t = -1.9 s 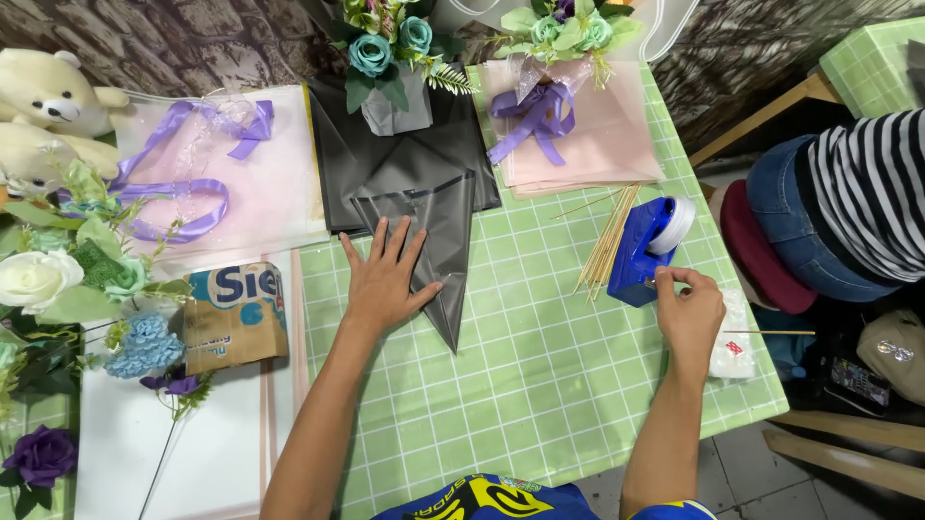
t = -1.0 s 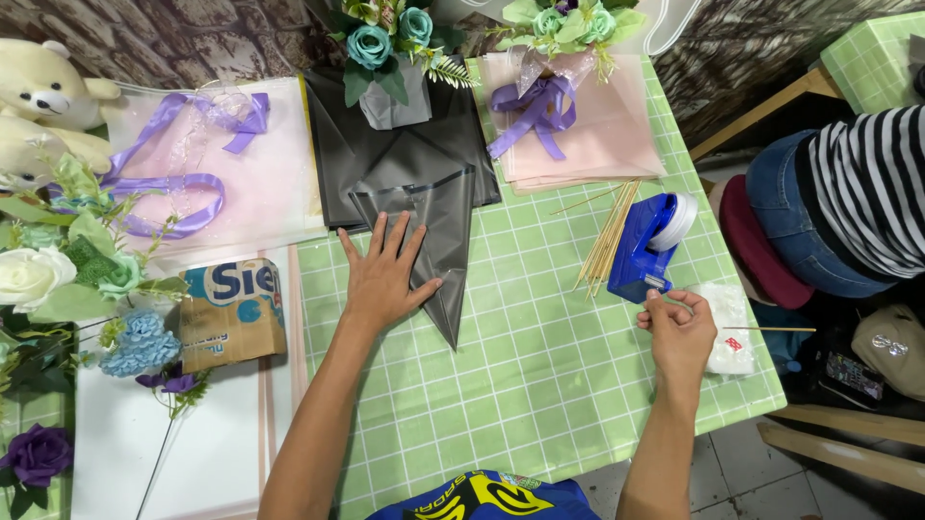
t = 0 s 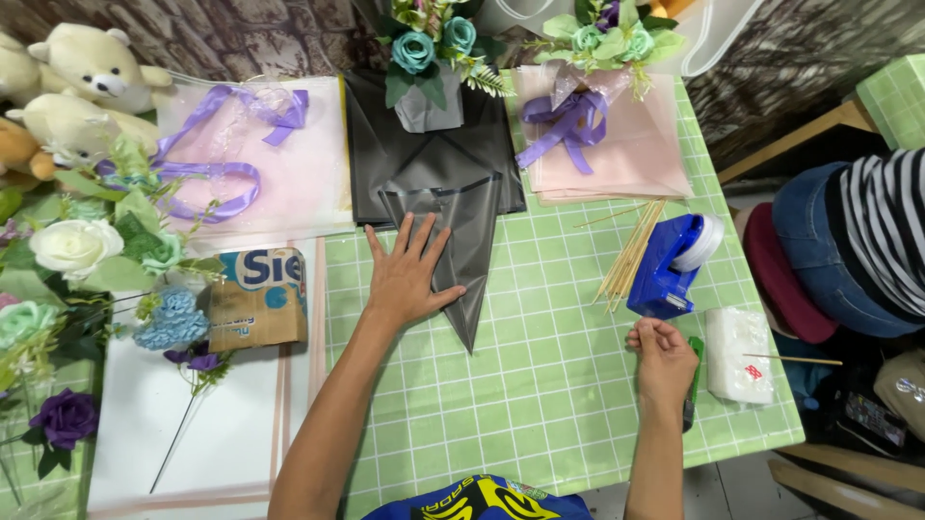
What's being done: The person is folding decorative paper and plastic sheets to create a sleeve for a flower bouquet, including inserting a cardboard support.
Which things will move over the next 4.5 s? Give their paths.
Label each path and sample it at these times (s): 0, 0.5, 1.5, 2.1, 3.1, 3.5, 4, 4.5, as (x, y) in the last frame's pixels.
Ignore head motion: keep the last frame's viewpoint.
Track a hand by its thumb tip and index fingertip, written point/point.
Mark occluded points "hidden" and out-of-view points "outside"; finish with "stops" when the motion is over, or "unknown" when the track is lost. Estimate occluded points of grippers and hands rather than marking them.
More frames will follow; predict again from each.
left hand: (466, 289)/(449, 231) (464, 289)/(449, 231) (469, 292)/(449, 232) (469, 293)/(448, 233) (444, 262)/(449, 232) (449, 265)/(450, 233) (451, 273)/(448, 272) (445, 281)/(449, 274)
right hand: (644, 323)/(646, 321) (507, 281)/(508, 274) (454, 270)/(465, 269) (452, 270)/(467, 267) (458, 270)/(477, 259) (469, 276)/(462, 272) (474, 276)/(464, 272) (481, 281)/(465, 273)

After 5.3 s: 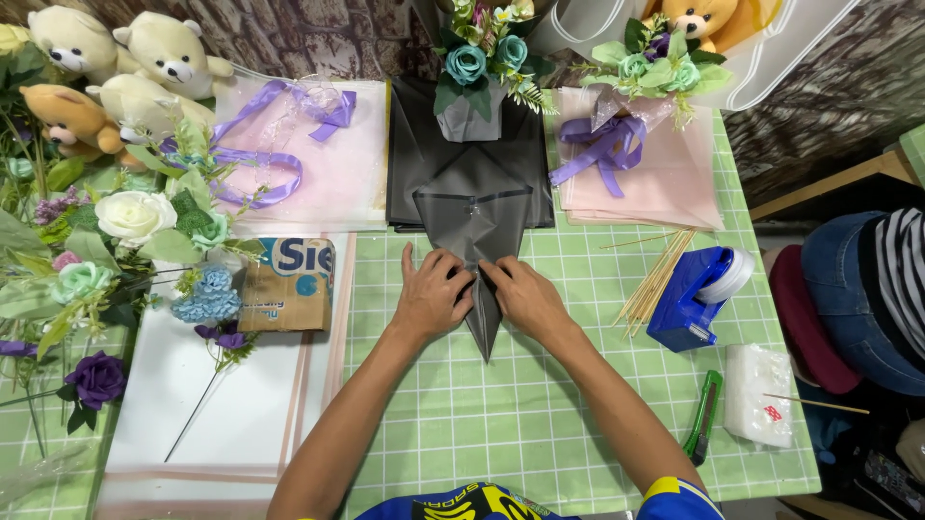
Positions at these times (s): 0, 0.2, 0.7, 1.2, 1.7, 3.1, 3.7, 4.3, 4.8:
folded black plastic sheet cone: (476, 228) (475, 228) (467, 220) (466, 221) (486, 237) (569, 239) stops
printed cardboard support block: (286, 283) (286, 283) (286, 283) (286, 283) (286, 283) (355, 279) (469, 282) (487, 266) (487, 264)
left hand: (468, 288)/(469, 281) (473, 284)/(472, 276) (477, 265)/(457, 214) (477, 265)/(457, 217) (491, 279)/(465, 233) (391, 250)/(348, 205) (511, 261)/(467, 231) (506, 284)/(460, 200) (453, 263)/(473, 234)
right hand: (501, 285)/(485, 267) (489, 258)/(483, 239) (478, 232)/(474, 207) (476, 233)/(470, 201) (509, 248)/(540, 217) (602, 255)/(636, 237) (602, 256)/(632, 238) (530, 276)/(533, 243) (494, 284)/(521, 247)

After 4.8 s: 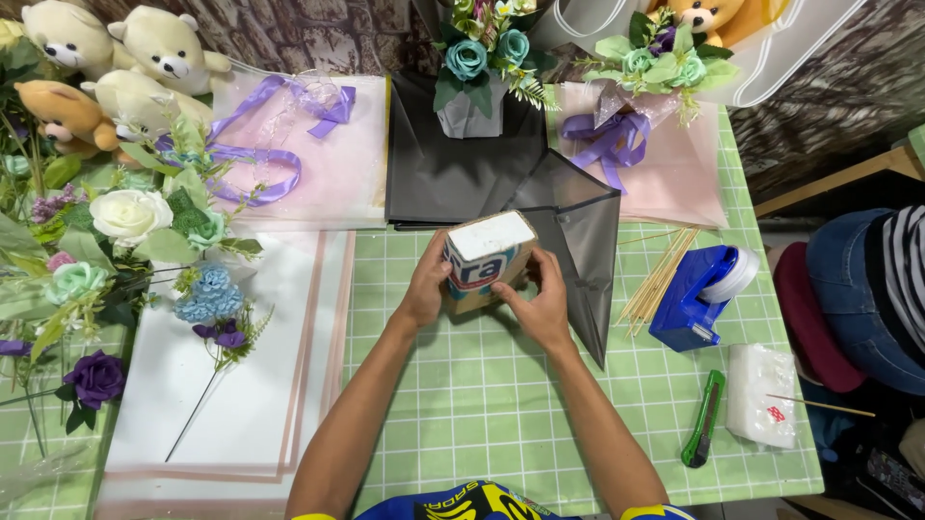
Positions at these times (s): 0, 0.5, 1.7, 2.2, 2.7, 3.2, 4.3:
folded black plastic sheet cone: (574, 234) (574, 234) (561, 239) (538, 223) (482, 212) (475, 211) (465, 191)
printed cardboard support block: (487, 263) (483, 260) (477, 273) (484, 291) (460, 312) (469, 300) (469, 300)
left hand: (453, 262)/(474, 232) (477, 258)/(443, 227) (475, 271)/(436, 238) (482, 275)/(445, 243) (464, 267)/(453, 265) (458, 259)/(450, 256) (454, 249)/(431, 231)
right hand: (494, 283)/(523, 246) (499, 272)/(521, 247) (582, 299)/(603, 289) (564, 288)/(568, 273) (464, 308)/(474, 285) (504, 289)/(523, 261) (496, 259)/(497, 234)

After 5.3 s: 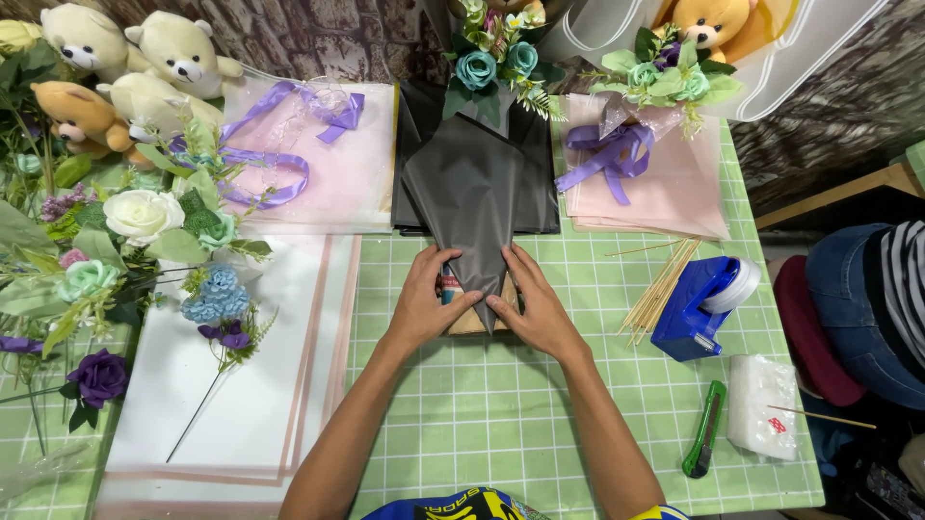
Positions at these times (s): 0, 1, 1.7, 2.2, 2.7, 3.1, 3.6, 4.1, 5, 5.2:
left hand: (484, 293)/(462, 248) (490, 319)/(470, 255) (488, 327)/(471, 266) (490, 330)/(462, 275) (491, 327)/(461, 274) (491, 328)/(461, 273) (492, 329)/(464, 276) (486, 327)/(463, 274) (487, 326)/(471, 270) (486, 326)/(481, 276)
right hand: (485, 295)/(502, 245) (486, 296)/(500, 247) (489, 311)/(509, 258) stops

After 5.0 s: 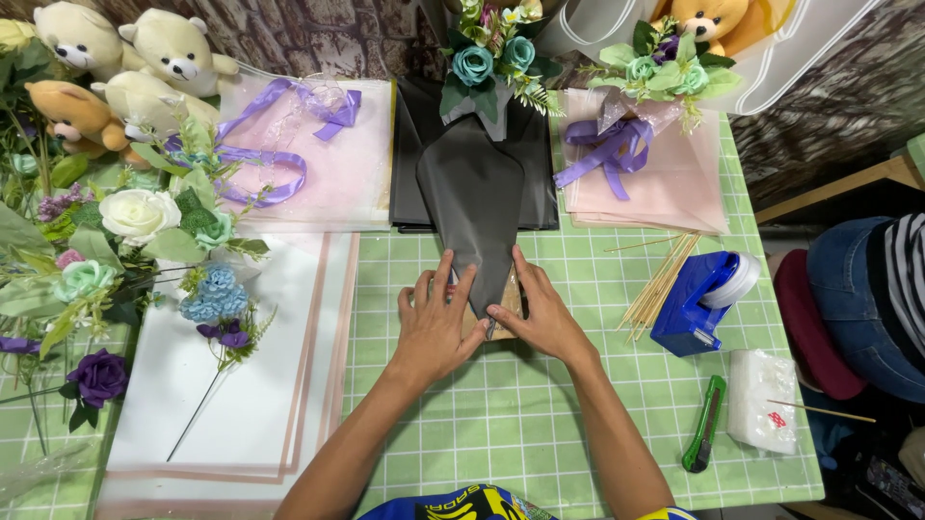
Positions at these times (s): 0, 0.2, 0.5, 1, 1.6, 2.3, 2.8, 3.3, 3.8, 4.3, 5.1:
left hand: (486, 323)/(469, 268) (484, 323)/(479, 273) (487, 323)/(481, 274) (486, 325)/(496, 277) (481, 322)/(494, 278) stops
right hand: (486, 306)/(516, 243) (483, 309)/(517, 241) (487, 309)/(502, 258) (492, 311)/(506, 258) (708, 313)/(711, 316) (713, 328)/(727, 327) (702, 345)/(720, 348) (688, 356)/(686, 356) (682, 354)/(683, 354) (585, 319)/(585, 318) (498, 279)/(509, 285)

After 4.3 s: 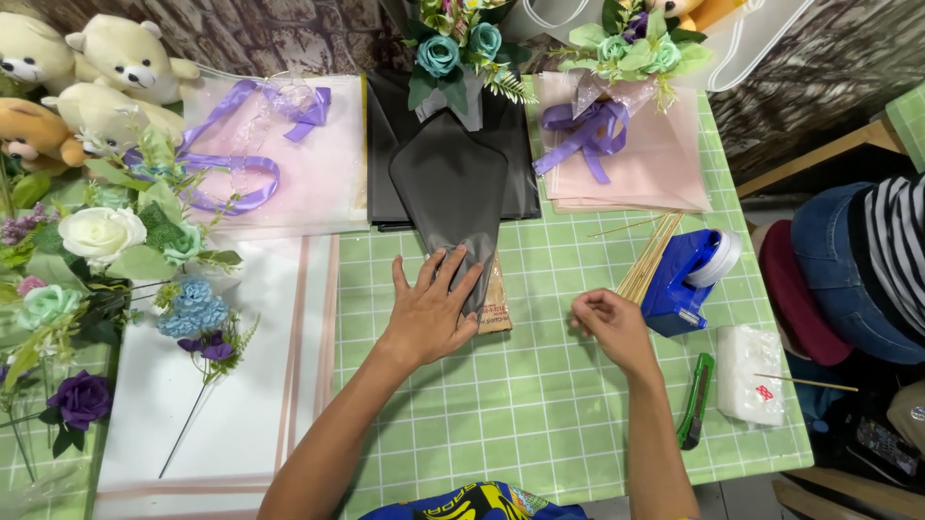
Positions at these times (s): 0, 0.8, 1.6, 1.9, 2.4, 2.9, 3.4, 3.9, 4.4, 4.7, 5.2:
left hand: (470, 316)/(478, 269) (472, 319)/(477, 264) (472, 318)/(475, 268) (472, 317)/(476, 266) (473, 317)/(476, 267) (472, 316)/(476, 267) (472, 316)/(473, 265) (468, 311)/(454, 287) stops
right hand: (574, 305)/(575, 304) (484, 271)/(496, 276) (488, 273)/(507, 261) (488, 272)/(505, 269) (503, 275)/(504, 267) (494, 273)/(503, 267) (489, 270)/(504, 262) (481, 284)/(480, 272) (479, 318)/(479, 272) stops

